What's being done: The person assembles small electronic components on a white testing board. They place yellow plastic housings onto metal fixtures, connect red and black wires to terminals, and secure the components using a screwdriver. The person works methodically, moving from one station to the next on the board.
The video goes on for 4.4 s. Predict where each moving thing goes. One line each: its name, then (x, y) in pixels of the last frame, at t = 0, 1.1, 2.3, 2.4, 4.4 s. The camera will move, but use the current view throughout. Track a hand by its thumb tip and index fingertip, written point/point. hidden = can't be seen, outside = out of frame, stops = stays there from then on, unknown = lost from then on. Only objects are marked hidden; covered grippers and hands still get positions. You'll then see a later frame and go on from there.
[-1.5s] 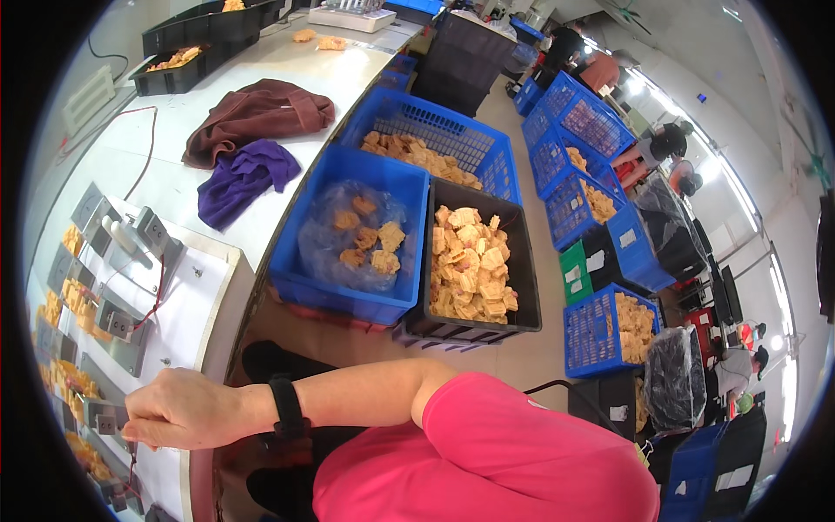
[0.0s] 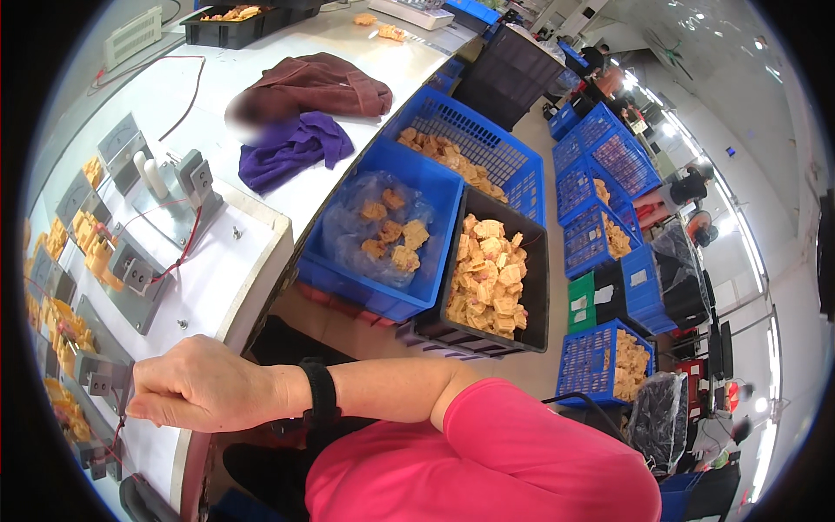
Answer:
left hand: (143, 483)/(135, 477) (168, 481)/(155, 479) (162, 485)/(143, 474) (152, 494)/(127, 475) unknown
right hand: (139, 407)/(161, 408) (176, 388)/(191, 402) (165, 381)/(175, 386) (161, 407)/(164, 402) unknown

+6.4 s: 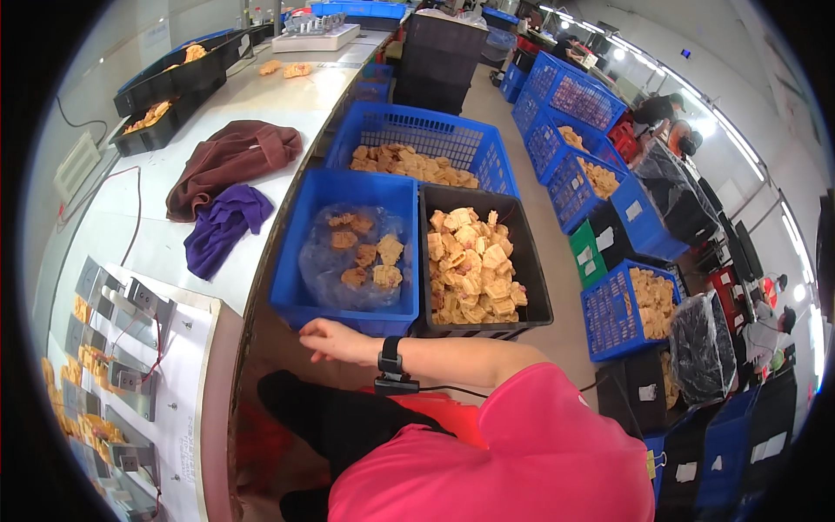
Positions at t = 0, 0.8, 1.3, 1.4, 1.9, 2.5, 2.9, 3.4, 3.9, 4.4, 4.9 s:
left hand: outside outside outside/(172, 520) (185, 520)/(171, 513) outside unknown
right hand: (300, 338)/(300, 334) (194, 478)/(183, 461) (185, 487)/(181, 474) (182, 478)/(180, 466) (192, 465)/(183, 462) (186, 477)/(185, 467) (183, 480)/(188, 471) (183, 481)/(188, 472) (179, 479)/(183, 472) stops

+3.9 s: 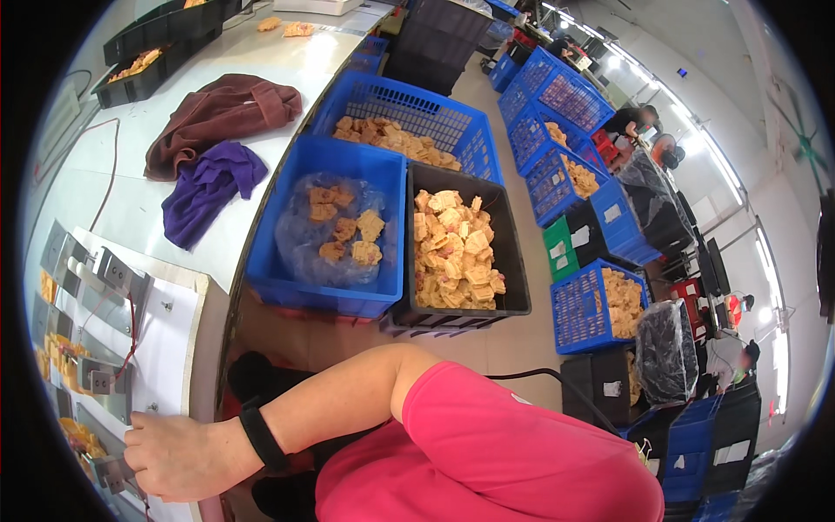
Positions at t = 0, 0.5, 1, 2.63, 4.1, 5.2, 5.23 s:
right hand: (163, 487)/(166, 478) (161, 485)/(167, 477) (161, 489)/(162, 478) (165, 488)/(170, 479) (189, 482)/(172, 485) (179, 493)/(177, 483) (179, 492)/(176, 481)

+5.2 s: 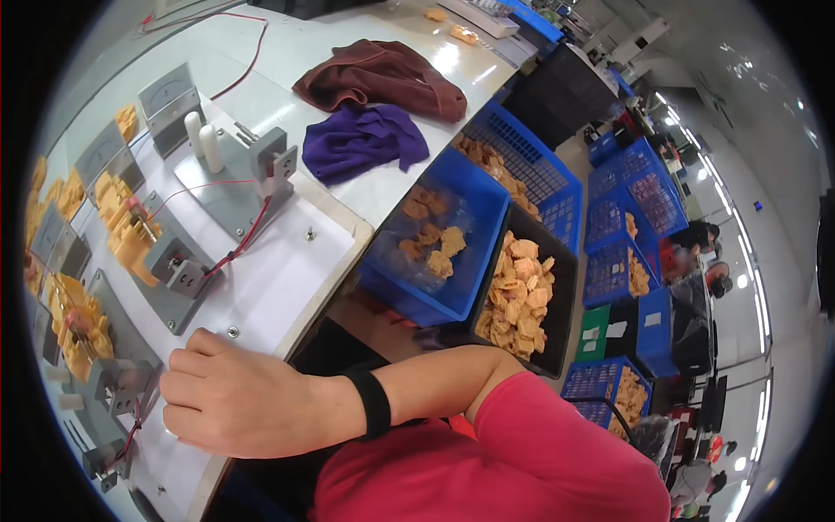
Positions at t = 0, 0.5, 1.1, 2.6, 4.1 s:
left hand: (174, 498)/(129, 469) (182, 485)/(134, 459) outside/(150, 486) (192, 498)/(147, 471) (181, 509)/(144, 477)
right hand: (196, 429)/(204, 418) (190, 425)/(198, 413) (213, 421)/(197, 418) (226, 366)/(222, 362) (216, 386)/(207, 382)

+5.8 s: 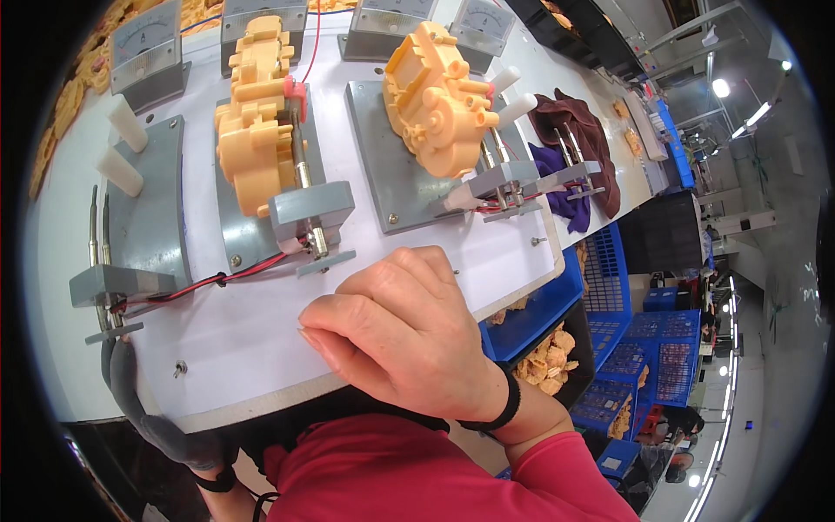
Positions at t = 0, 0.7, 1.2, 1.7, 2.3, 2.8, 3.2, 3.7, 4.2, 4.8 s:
left hand: (139, 411)/(120, 335) (150, 411)/(125, 338) (153, 421)/(125, 334) (155, 406)/(128, 327) (143, 408)/(118, 316) (154, 399)/(132, 325) (154, 379)/(135, 314) (151, 374)/(136, 308) (143, 381)/(130, 310) (148, 368)/(125, 308)

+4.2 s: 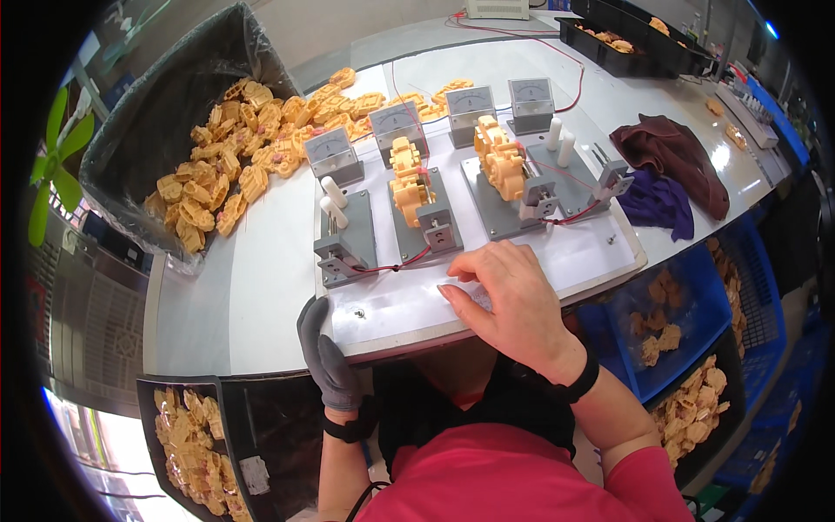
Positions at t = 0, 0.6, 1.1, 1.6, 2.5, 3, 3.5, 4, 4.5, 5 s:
yellow plastic gearbox housing: (408, 180) (408, 180) (407, 181) (306, 172) hidden hidden hidden hidden hidden hidden
left hand: (322, 337)/(322, 302) (329, 332)/(319, 300) (383, 209)/(418, 175) (298, 214)/(323, 145) (263, 334)/(256, 308) (321, 337)/(320, 307) (316, 344)/(316, 314) (316, 346)/(315, 316) (340, 341)/(332, 303) (343, 343)/(333, 304)
right hand: (450, 289)/(460, 276) (449, 292)/(461, 261) (416, 273)/(415, 244) (413, 283)/(450, 206) (669, 326)/(669, 320) (552, 269)/(550, 256) (557, 276)/(556, 263) (556, 278)/(553, 262) (580, 271)/(577, 261) (579, 270)/(578, 258)

